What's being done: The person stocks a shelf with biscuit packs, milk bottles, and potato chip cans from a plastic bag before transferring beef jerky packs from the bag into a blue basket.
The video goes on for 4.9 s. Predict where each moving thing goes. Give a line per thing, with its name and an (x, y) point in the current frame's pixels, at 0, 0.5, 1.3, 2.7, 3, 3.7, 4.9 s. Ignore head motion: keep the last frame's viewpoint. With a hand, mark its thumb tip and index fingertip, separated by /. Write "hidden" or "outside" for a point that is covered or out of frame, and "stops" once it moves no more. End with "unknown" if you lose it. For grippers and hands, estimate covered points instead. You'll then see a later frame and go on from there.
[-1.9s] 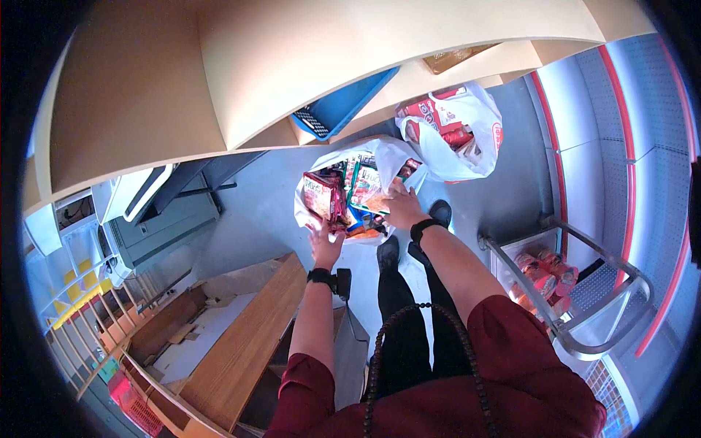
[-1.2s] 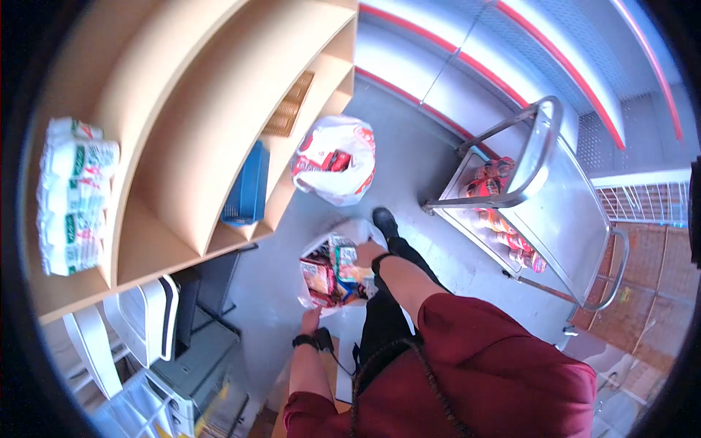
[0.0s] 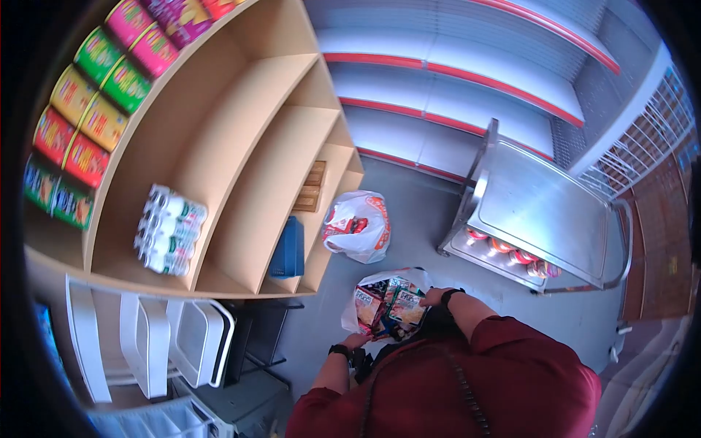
white plastic bag of snacks: (388, 306) (372, 313) (660, 141) (582, 97) stops
red biscuit pack: (367, 304) (347, 307) outside (537, 96) (536, 94) (523, 97) (261, 144)
red biscuit pack: hidden hidden hidden (527, 116) (528, 117) (551, 124) (519, 34)
green biscuit pack: (407, 306) (391, 303) (625, 102) (593, 105) stops
left hand: (375, 337)/(367, 340) (339, 321)/(341, 327) unknown
right hand: (414, 307)/(425, 304) (395, 275)/(403, 278) unknown

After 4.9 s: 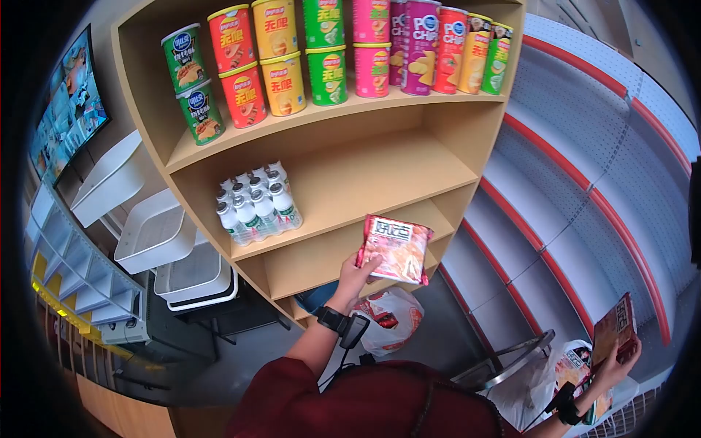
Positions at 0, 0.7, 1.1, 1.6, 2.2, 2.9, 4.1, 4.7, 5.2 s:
red biscuit pack: (395, 250) (324, 183) (321, 183) (318, 168) stops
red biscuit pack: (614, 332) (495, 240) (437, 208) (333, 196) (324, 192) (321, 185) stops
red biscuit pack: hidden hidden hidden hidden hidden (572, 355) (598, 347) (416, 208) (328, 199)
left hand: (380, 256)/(378, 251) (315, 188)/(316, 190) (318, 203)/(302, 198) (333, 225)/(324, 205) (333, 232)/(325, 211) (330, 241)/(332, 222) (332, 240)/(334, 220) (353, 238)/(352, 234) (320, 230)/(312, 226)
right hand: (620, 341)/(636, 336) (507, 244)/(521, 226) (451, 208)/(462, 188) (346, 187)/(353, 166) (340, 202)/(350, 185) (448, 253)/(449, 249) (602, 362)/(608, 360) (440, 222)/(440, 223) (352, 207)/(356, 205)

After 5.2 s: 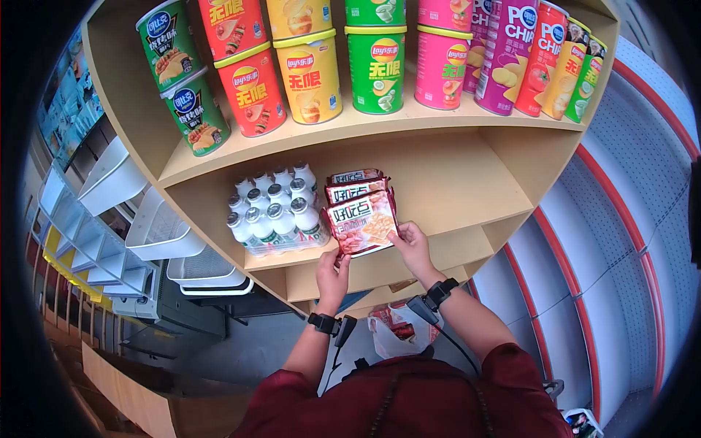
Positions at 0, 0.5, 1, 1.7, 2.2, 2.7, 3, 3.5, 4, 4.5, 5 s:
green biscuit pack: hidden hidden hidden hidden hidden hidden (583, 434) (530, 397) (451, 300) (443, 223) (431, 202)
green biscuit pack: hidden hidden hidden hidden outside outside outside outside outside hidden (607, 272)
left hand: (348, 256)/(340, 249) (345, 249)/(336, 244) (343, 248)/(333, 242) (354, 294)/(354, 291) (457, 314)/(458, 309) (514, 375)/(515, 371) (563, 426)/(567, 419) (521, 399)/(527, 383) (436, 299)/(415, 272) (440, 230)/(423, 207) (450, 227)/(446, 201)
right hand: (390, 234)/(395, 232) (385, 234)/(393, 230) (384, 232)/(392, 228) (481, 332)/(484, 328) (576, 433)/(579, 433) unknown

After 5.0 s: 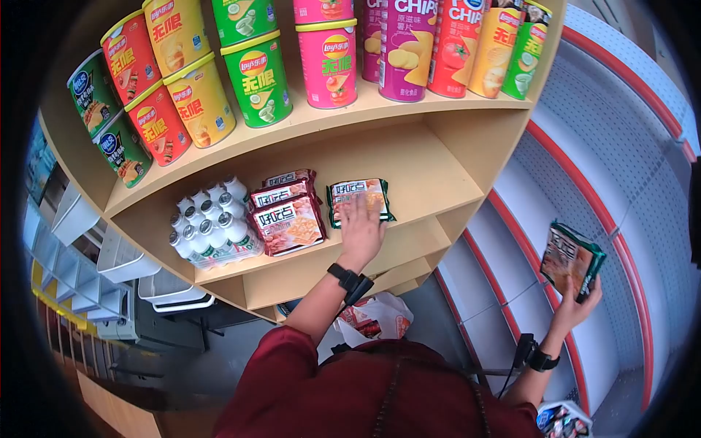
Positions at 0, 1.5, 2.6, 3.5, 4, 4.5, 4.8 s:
green biscuit pack: (359, 201) (345, 175) (345, 175) hidden hidden hidden hidden
green biscuit pack: (571, 261) (353, 209) stops
left hand: (384, 225)/(376, 199) (336, 234)/(332, 216) (342, 241)/(340, 227) (326, 297)/(328, 293) (416, 331)/(418, 327) (439, 385)/(440, 380) (446, 414)/(446, 408)
right hand: (574, 279)/(596, 274) (365, 217)/(378, 199) (375, 224)/(391, 192) (522, 337)/(530, 331) outside outside outside

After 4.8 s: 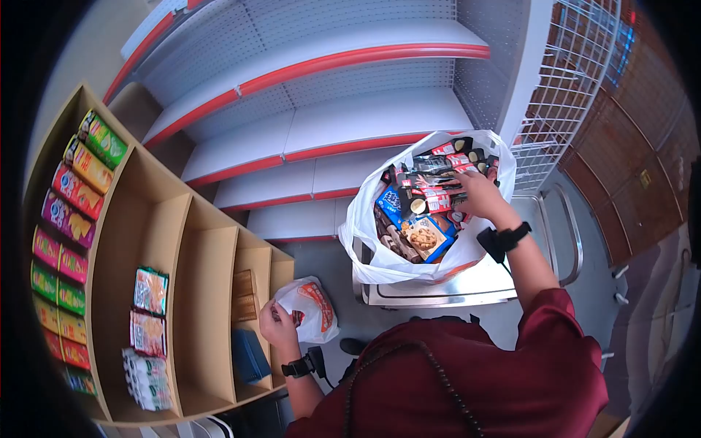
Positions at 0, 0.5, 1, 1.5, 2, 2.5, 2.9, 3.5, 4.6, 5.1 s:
bunch of black and red beef jerky packs: (436, 184) (432, 183) (425, 188) (479, 143) (492, 142) (462, 160) (456, 174) (439, 160) (392, 206) hidden
left hand: (276, 305)/(272, 302) (278, 346)/(275, 345) (285, 319)/(281, 316) (278, 336)/(276, 334) (287, 300)/(282, 295) (422, 248)/(379, 188) (438, 255)/(404, 169) (444, 227)/(423, 163) (276, 271)/(269, 269) (172, 313)/(170, 312)
right hand: (461, 211)/(457, 179) (435, 209)/(421, 160) (438, 216)/(414, 180) (476, 158)/(485, 124) (528, 122)/(514, 114) (497, 136)/(483, 120) (460, 200)/(458, 149) (425, 201)/(442, 124) (387, 186)/(380, 160) (193, 209)/(186, 196)

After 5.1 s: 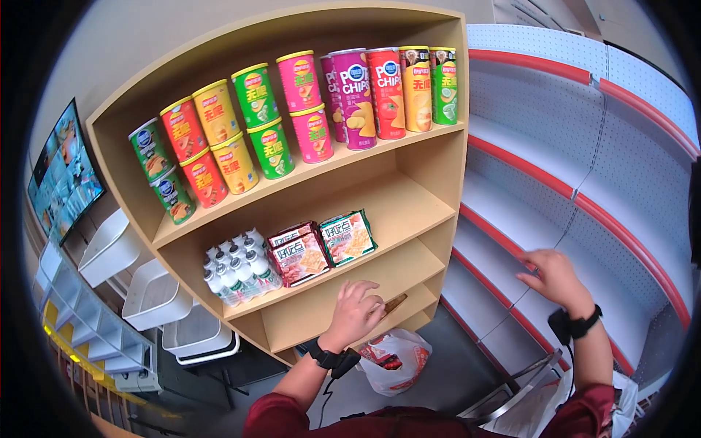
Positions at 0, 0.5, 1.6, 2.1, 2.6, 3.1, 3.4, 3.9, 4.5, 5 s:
left hand: (382, 308)/(380, 304) (391, 229)/(389, 209) (426, 150)/(428, 133) (426, 150)/(428, 133) (427, 152)/(429, 132) (426, 152)/(427, 133) (427, 152)/(429, 132) (428, 152)/(428, 132) (427, 153)/(429, 133) (428, 171)/(429, 151)
right hand: (522, 278)/(525, 260) (454, 162)/(458, 142) (442, 119)/(463, 100) (442, 119)/(463, 100) (442, 119)/(463, 101) (444, 118)/(464, 101) (444, 118)/(464, 101) (441, 119)/(462, 102) (440, 121)/(456, 104) (464, 195)/(466, 184)

